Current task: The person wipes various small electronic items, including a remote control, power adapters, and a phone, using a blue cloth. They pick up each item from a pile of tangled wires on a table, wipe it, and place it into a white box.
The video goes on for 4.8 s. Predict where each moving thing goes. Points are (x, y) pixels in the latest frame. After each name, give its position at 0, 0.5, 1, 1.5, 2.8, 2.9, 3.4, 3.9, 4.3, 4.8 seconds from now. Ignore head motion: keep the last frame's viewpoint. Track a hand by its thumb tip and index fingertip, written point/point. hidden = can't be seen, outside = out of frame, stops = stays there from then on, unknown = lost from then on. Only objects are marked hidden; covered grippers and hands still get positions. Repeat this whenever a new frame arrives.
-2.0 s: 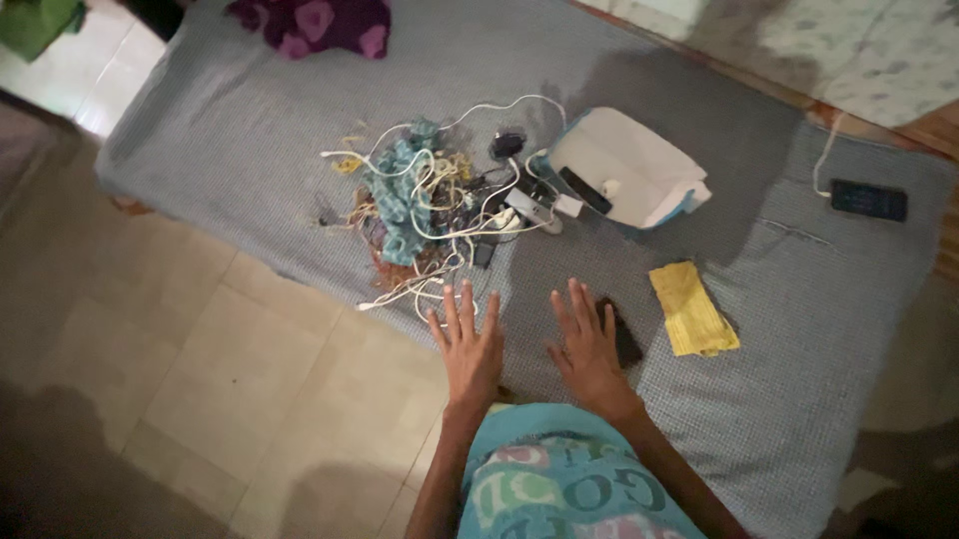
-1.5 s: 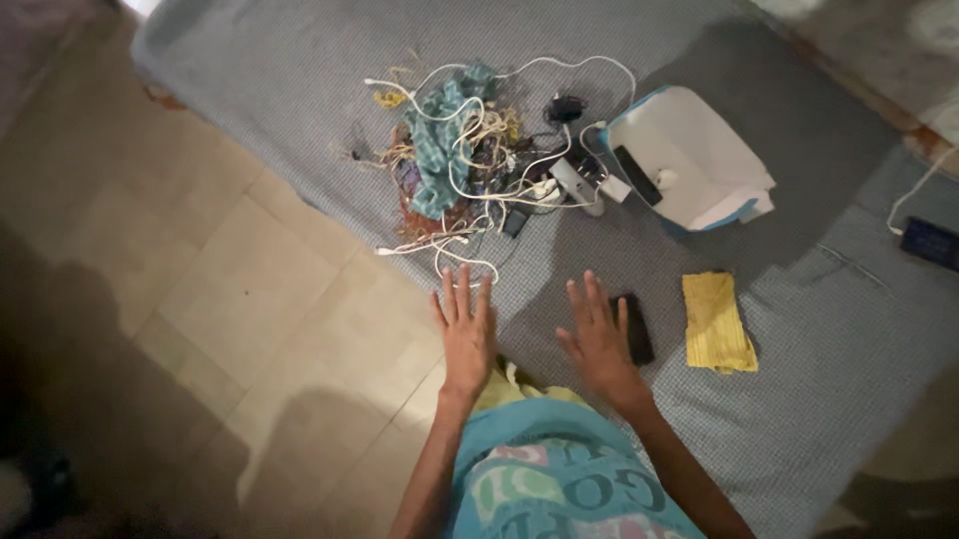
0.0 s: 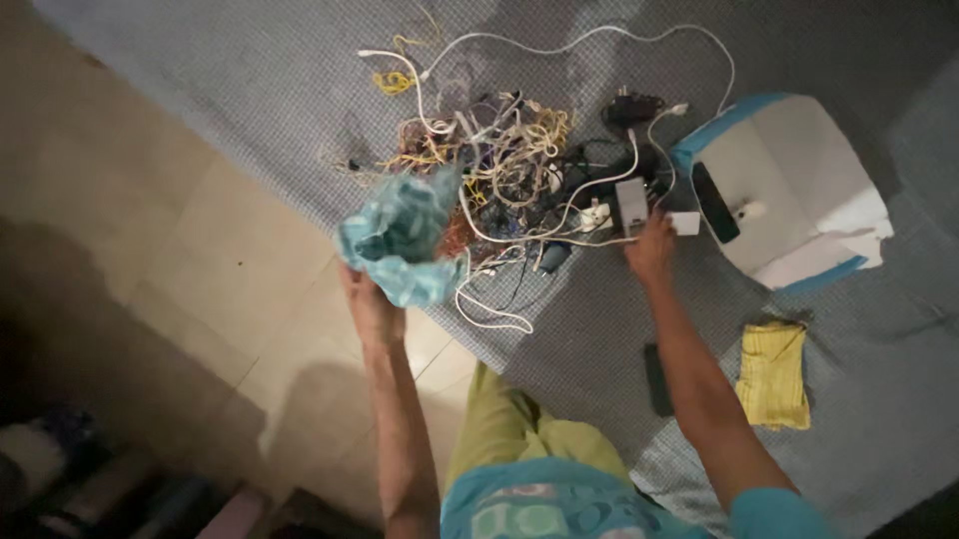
blue patterned cloth: (402, 237) (574, 401) (582, 389) (606, 497) (614, 502) (579, 471) (557, 432) (560, 438) (586, 496) outside
light grey remote control: (632, 207) (654, 401) (641, 445) (625, 487) outside outside outside outside outside outside
left hand: (371, 254)/(353, 226) (556, 371)/(565, 341) (573, 368)/(573, 343) (631, 456)/(635, 448) (582, 453)/(602, 432) (589, 451)/(592, 417) (560, 423)/(569, 400) (571, 425)/(571, 403) (554, 442)/(559, 423) (562, 488)/(553, 460)
right hand: (627, 233)/(656, 201) (635, 393)/(662, 374) (646, 410)/(651, 377) (651, 414)/(617, 387) (616, 464)/(668, 443) (608, 465)/(665, 450) (611, 481)/(666, 471) (604, 478)/(642, 425) (596, 482)/(614, 441) (613, 444)/(604, 412)

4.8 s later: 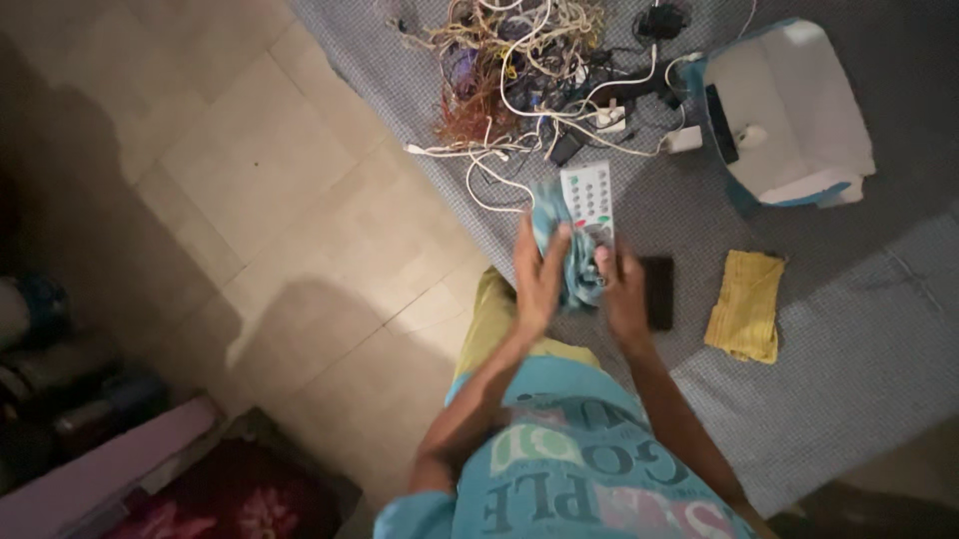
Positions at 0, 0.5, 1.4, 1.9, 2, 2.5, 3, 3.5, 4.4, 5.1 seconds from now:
blue patterned cloth: (566, 252) (604, 261) (613, 312) (641, 234) (653, 230) (597, 270) (589, 272) (512, 284) (699, 229) (582, 249)
light grey remote control: (592, 222) (618, 205) (633, 236) (657, 207) (674, 228) (612, 238) (603, 250) (524, 246) (725, 194) (700, 201)
blue and white cardboard box: (779, 117) (779, 117) (779, 117) (779, 117) (779, 117) (779, 117) (711, 61) (623, 124) (756, 195) (745, 197)
white charger block: (683, 139) (683, 139) (683, 139) (683, 139) (683, 139) (683, 139) (683, 139) (683, 139) (683, 139) (696, 117)
left hand: (563, 232)/(559, 215) (594, 289)/(598, 248) (583, 323)/(610, 290) (636, 244)/(624, 210) (660, 253)/(639, 214) (613, 240)/(601, 236) (609, 253)/(594, 248) (517, 252)/(506, 241) (689, 227)/(694, 202) (560, 238)/(562, 226)
right hand: (609, 241)/(604, 229) (642, 212)/(606, 198) (671, 229)/(622, 228) (668, 252)/(664, 217) (681, 245)/(656, 221) (733, 187)/(767, 157) (737, 110)/(731, 102) (670, 203)/(665, 186) (767, 225)/(760, 208) (692, 137)/(704, 118)

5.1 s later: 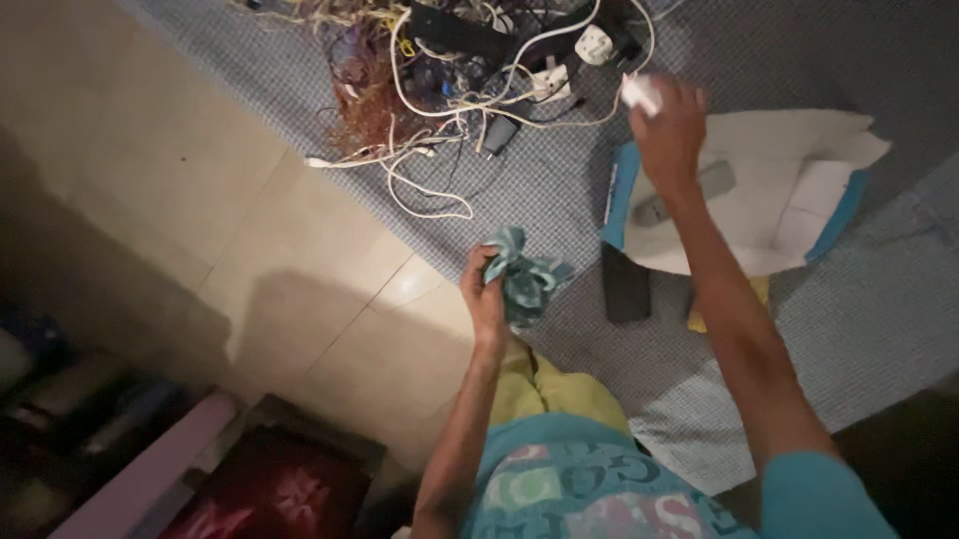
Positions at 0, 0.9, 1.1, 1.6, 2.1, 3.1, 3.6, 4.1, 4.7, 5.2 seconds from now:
blue patterned cloth: (524, 279) (509, 314) (531, 324) (498, 325) (504, 324) (523, 333) (508, 372) (506, 367) (527, 334) (501, 314)
white charger block: (641, 94) (526, 408) (537, 401) (521, 408) (513, 389) (535, 375) (543, 389) (543, 410) (532, 425) (651, 247)
left hand: (498, 268)/(497, 255) (493, 278)/(517, 294) (510, 297)/(526, 293) (457, 265)/(488, 268) (476, 307)/(501, 296) (499, 283)/(515, 278) (525, 378)/(523, 353) (533, 360)/(521, 338) (531, 325)/(522, 315) (474, 264)/(490, 276)
right hand: (640, 111)/(653, 86) (542, 384)/(541, 325) (561, 370)/(541, 320) (540, 378)/(538, 326) (536, 366)/(534, 324) (543, 334)/(562, 316) (567, 351)/(552, 326) (561, 363)/(549, 334) (541, 375)/(545, 342) (657, 226)/(673, 201)

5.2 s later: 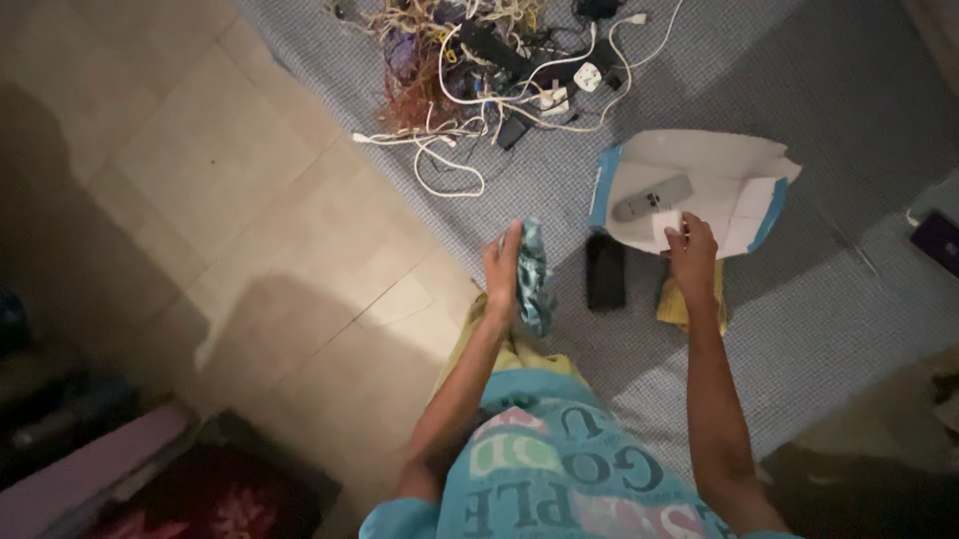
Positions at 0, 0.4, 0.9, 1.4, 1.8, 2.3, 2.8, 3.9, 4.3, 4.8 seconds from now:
blue patterned cloth: (532, 277) (521, 271) (478, 296) (546, 167) (569, 179) (521, 156) (503, 179) (543, 173) (602, 235) (572, 219)
white charger block: (667, 228) (658, 186) stops
black remote control: (505, 59) (505, 59) (500, 59) (531, 87) (542, 153) (551, 233) (533, 266) (554, 258) (563, 235) (555, 192)
left hand: (515, 226)/(526, 243) (508, 239)/(510, 244) (471, 289)/(468, 272) (549, 172)/(542, 144) (575, 189)/(573, 175) (513, 140)/(498, 106) (533, 208)/(520, 201) (558, 222)/(559, 200) (570, 245)/(576, 220) (579, 264)/(579, 233)
right hand: (667, 227)/(681, 209) (591, 160)/(590, 143) (533, 111)/(534, 85) (581, 139)/(573, 124) (591, 191)/(580, 169) (579, 248)/(575, 221) (551, 281)/(576, 242) (571, 275)/(588, 238) (567, 278)/(589, 233) (581, 247)/(590, 204)

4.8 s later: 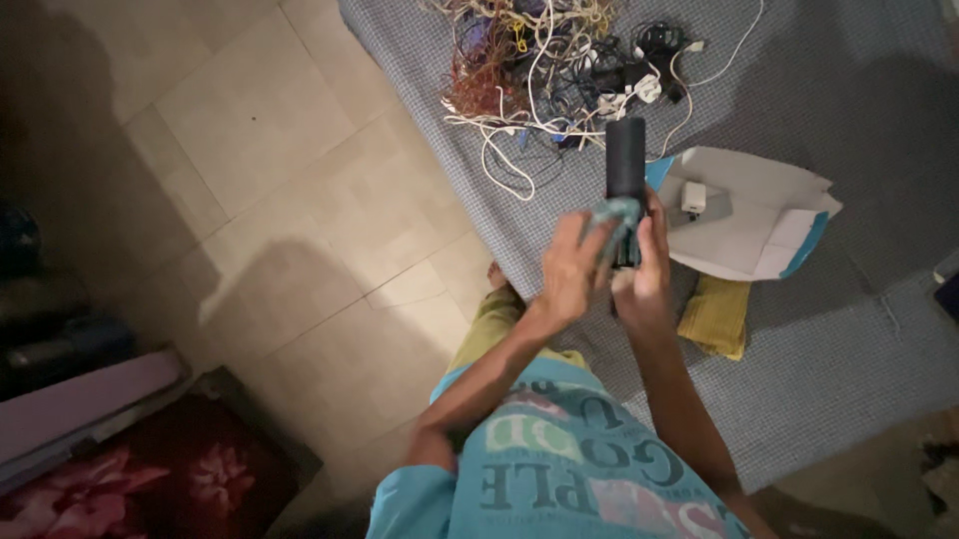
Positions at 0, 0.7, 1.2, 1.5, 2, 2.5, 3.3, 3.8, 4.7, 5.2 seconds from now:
blue patterned cloth: (614, 222) (594, 257) (616, 285) (581, 236) (603, 296) (613, 303) (559, 260) (554, 268) (680, 196) (614, 214)
black remote control: (625, 183) (621, 201) (640, 193) (602, 198) (645, 202) (711, 219) (718, 225) stops
black power adapter with cord: (659, 40) (659, 40) (659, 40) (659, 40) (659, 40) (659, 40) (659, 40) (669, 65) (683, 234) (631, 251)
left hand: (613, 266)/(620, 235) (594, 260)/(595, 233) (603, 286)/(603, 257) (599, 222)/(585, 211) (628, 262)/(619, 260) (636, 285)/(624, 282) (580, 247)/(569, 226) (559, 267)/(563, 253) (676, 219)/(674, 191) (635, 191)/(621, 196)
right hand: (626, 246)/(641, 207) (618, 282)/(639, 226) (651, 233)/(652, 195) (619, 243)/(622, 214) (653, 243)/(649, 215) (715, 243)/(719, 219) (695, 134)/(702, 116) (668, 98)/(685, 75) (649, 254)/(680, 210) (623, 272)/(636, 232)

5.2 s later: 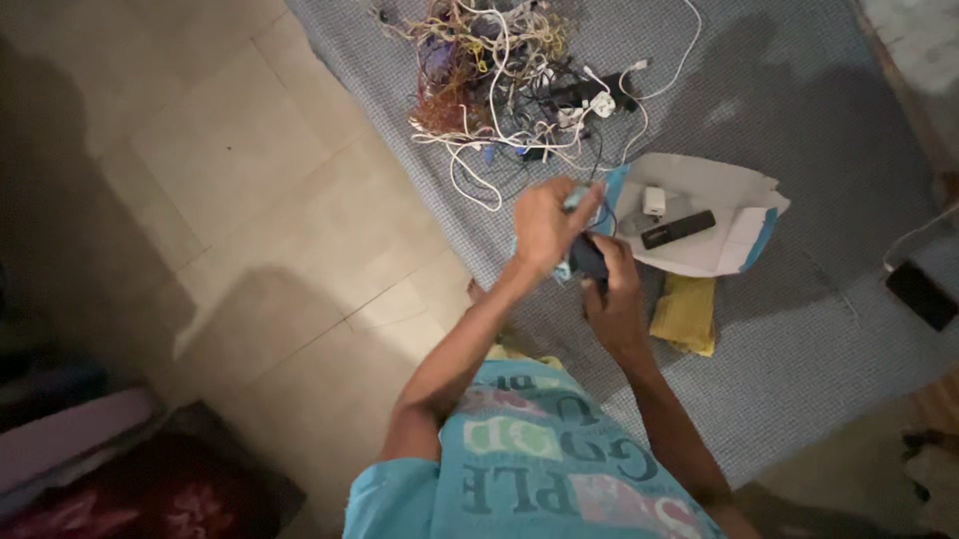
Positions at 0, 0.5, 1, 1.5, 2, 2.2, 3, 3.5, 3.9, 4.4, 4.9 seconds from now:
blue patterned cloth: (575, 225) (575, 229) (557, 254) (561, 224) (561, 224) (568, 228) (569, 290) (516, 304) (523, 268) stops
black power adapter with cord: (589, 256) (606, 242) (587, 247) (596, 221) (589, 260) (582, 267) (592, 258) (647, 293) (673, 317) (660, 329) (726, 350)
left hand: (593, 201)/(582, 206) (593, 216)/(581, 203) (563, 193)/(568, 215) (574, 251)/(571, 229) (575, 261)/(581, 240) (577, 249)/(578, 226) (580, 319)/(591, 294) (598, 321)/(597, 257) (608, 320)/(627, 311) (612, 309)/(630, 297) (632, 312)/(643, 291)
right hand: (588, 279)/(597, 240) (607, 268)/(610, 226) (598, 272)/(604, 248) (621, 239)/(607, 221) (608, 242)/(598, 217) (609, 249)/(595, 219) (598, 302)/(587, 281) (639, 322)/(686, 281) (663, 339)/(678, 305) (657, 354)/(675, 312) (687, 352)/(703, 306)

